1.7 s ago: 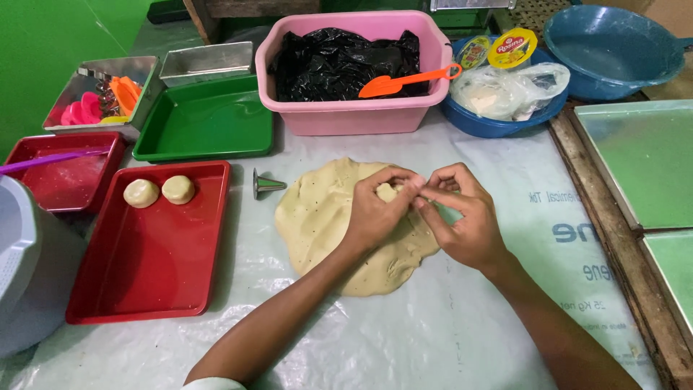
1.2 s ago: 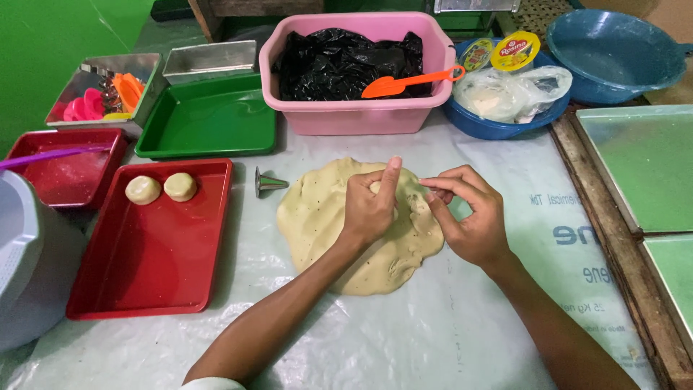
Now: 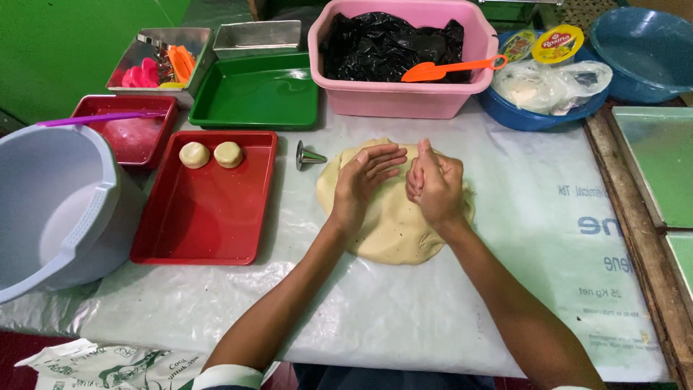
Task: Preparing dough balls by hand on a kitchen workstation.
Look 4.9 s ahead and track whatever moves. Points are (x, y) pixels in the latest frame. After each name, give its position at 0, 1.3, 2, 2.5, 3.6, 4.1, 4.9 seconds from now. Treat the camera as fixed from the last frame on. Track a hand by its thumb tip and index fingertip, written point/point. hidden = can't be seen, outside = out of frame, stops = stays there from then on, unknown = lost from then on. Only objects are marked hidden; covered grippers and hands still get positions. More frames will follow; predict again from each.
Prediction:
small dough ball: hidden (382, 192) (390, 195) (390, 193) (389, 191) (391, 176) (398, 188)
left hand: (362, 152)/(395, 143) (390, 160)/(400, 161) (405, 166)/(411, 167) (397, 159)/(409, 161) (403, 159)/(397, 205) (386, 163)/(396, 149) (417, 183)/(417, 186)
right hand: (428, 139)/(416, 182) (459, 191)/(462, 181) (473, 168)/(462, 158) (403, 184)/(398, 157) (417, 164)/(414, 161) (402, 177)/(399, 168) (406, 178)/(402, 162)

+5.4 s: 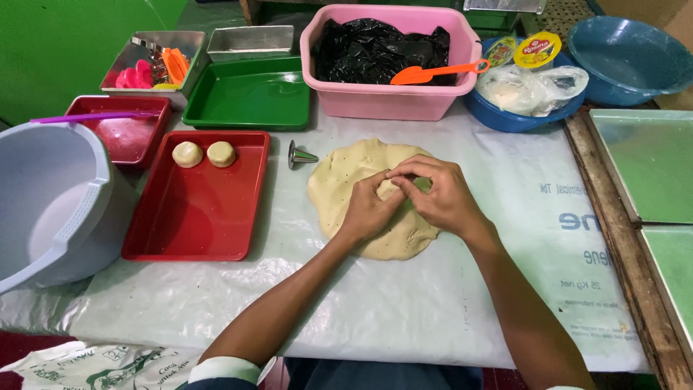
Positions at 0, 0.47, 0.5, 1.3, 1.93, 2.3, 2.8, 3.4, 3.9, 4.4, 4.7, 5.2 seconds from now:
small dough ball: (387, 190) (375, 185) (373, 183) (386, 188) (387, 192) (379, 191) (379, 186) (374, 188) (374, 192) (420, 184) (423, 189) (404, 204)
left hand: (406, 191)/(407, 188) (386, 167)/(390, 187) (387, 168)/(391, 187) (380, 164)/(404, 187) (387, 164)/(402, 192) (390, 169)/(396, 192) (397, 177)/(400, 192) (385, 187)/(397, 183) (374, 158)/(386, 196) (354, 158)/(407, 169) (346, 151)/(387, 147) (369, 186)/(400, 146)
right hand: (395, 180)/(390, 178) (421, 150)/(425, 134) (420, 151)/(424, 136) (384, 190)/(381, 172) (390, 178)/(386, 171) (410, 163)/(409, 153) (422, 179)/(414, 170) (408, 182)/(419, 154) (391, 177)/(386, 162) (397, 165)/(399, 173) (397, 174)/(396, 187) (410, 174)/(413, 121)

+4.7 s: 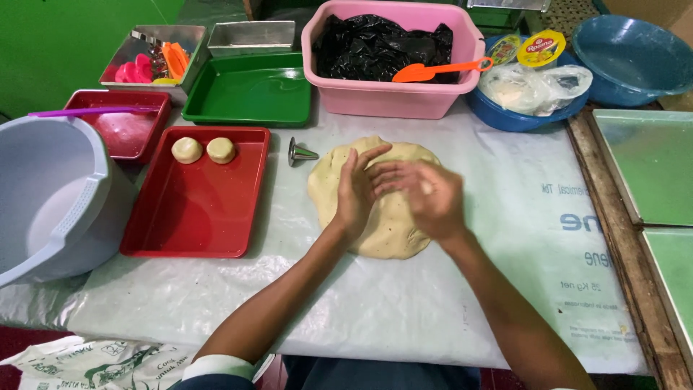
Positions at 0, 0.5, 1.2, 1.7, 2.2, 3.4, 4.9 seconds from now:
small dough ball: (427, 187) (408, 202) (421, 208) (434, 204) (400, 194) stops
left hand: (349, 148)/(391, 144) (373, 184)/(404, 144) (414, 248)/(416, 142) (444, 289)/(425, 164) (414, 197)/(386, 137) (402, 188)/(382, 148) (409, 193)/(392, 152)
right hand: (401, 172)/(400, 184) (415, 172)/(418, 118) (432, 161)/(408, 130) (461, 159)/(435, 125) (442, 185)/(407, 136) (381, 198)/(379, 171) (386, 203)/(379, 179)

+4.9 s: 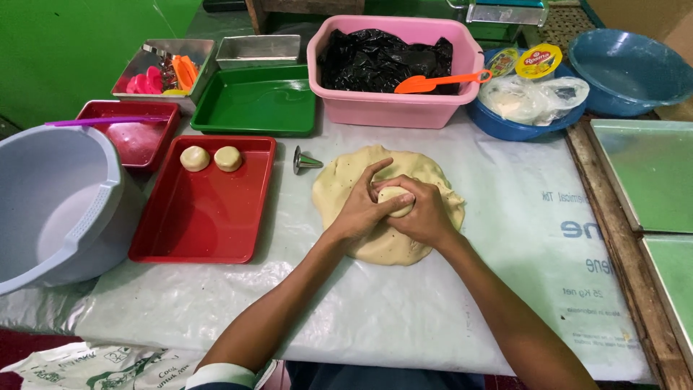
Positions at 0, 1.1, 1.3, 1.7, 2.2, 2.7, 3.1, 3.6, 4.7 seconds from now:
small dough ball: (395, 200) (379, 190) (379, 192) (379, 199) (380, 194) (381, 192) (377, 192) (394, 181) (390, 197)
left hand: (407, 202)/(390, 161) (407, 212)/(401, 189) (408, 208)/(397, 195) (403, 217)/(402, 204) (406, 209)/(400, 201) (411, 205)/(402, 196) (408, 203)/(399, 194) (397, 185)/(400, 179) (407, 205)/(402, 187)
right hand: (385, 211)/(378, 188) (387, 202)/(370, 176) (385, 197)/(371, 181) (379, 204)/(359, 187) (381, 202)/(367, 179) (384, 199)/(372, 176) (380, 203)/(368, 182) (392, 186)/(388, 163) (377, 209)/(372, 179)

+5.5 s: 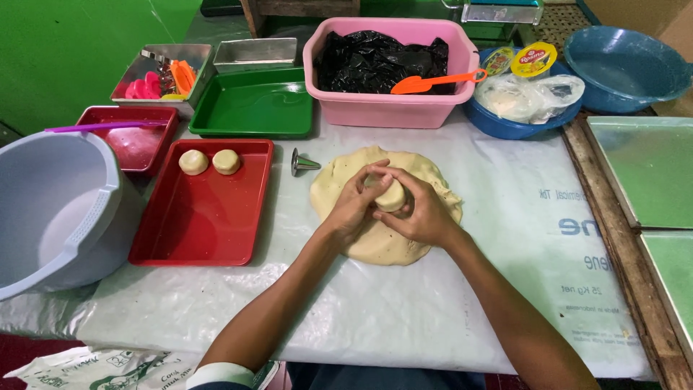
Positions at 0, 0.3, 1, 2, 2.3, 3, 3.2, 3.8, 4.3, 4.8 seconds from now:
left hand: (390, 180)/(386, 162) (412, 213)/(397, 166) (408, 209)/(394, 168) (396, 187)/(390, 164) (411, 212)/(397, 164) (413, 209)/(401, 173) (414, 210)/(404, 188) (407, 216)/(405, 200) (409, 210)/(402, 197) (409, 208)/(402, 197)
right hand: (375, 214)/(372, 177) (383, 207)/(376, 171) (382, 211)/(374, 175) (374, 215)/(372, 173) (385, 213)/(376, 177) (383, 202)/(377, 177) (387, 200)/(375, 181) (378, 202)/(367, 186) (389, 203)/(372, 184) (383, 208)/(371, 182)

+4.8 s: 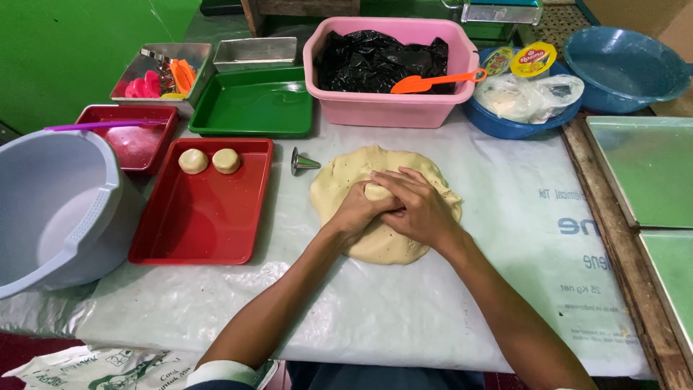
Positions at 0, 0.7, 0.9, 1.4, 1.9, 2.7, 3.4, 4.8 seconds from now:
small dough ball: (378, 192) (378, 192) (373, 185) (383, 186) (398, 199) (397, 202) (399, 196) (377, 192)
left hand: (409, 206)/(403, 195) (409, 205)/(400, 188) (393, 181)/(391, 177) (382, 174)/(380, 163) (405, 205)/(385, 156) (396, 198)/(388, 162) (400, 196)/(390, 160) (409, 202)/(399, 196)
right hand: (383, 206)/(372, 180) (387, 199)/(373, 178) (377, 212)/(379, 168) (373, 202)/(382, 174) (381, 210)/(377, 190) (374, 218)/(378, 190) (377, 209)/(384, 190) (388, 200)/(367, 182)

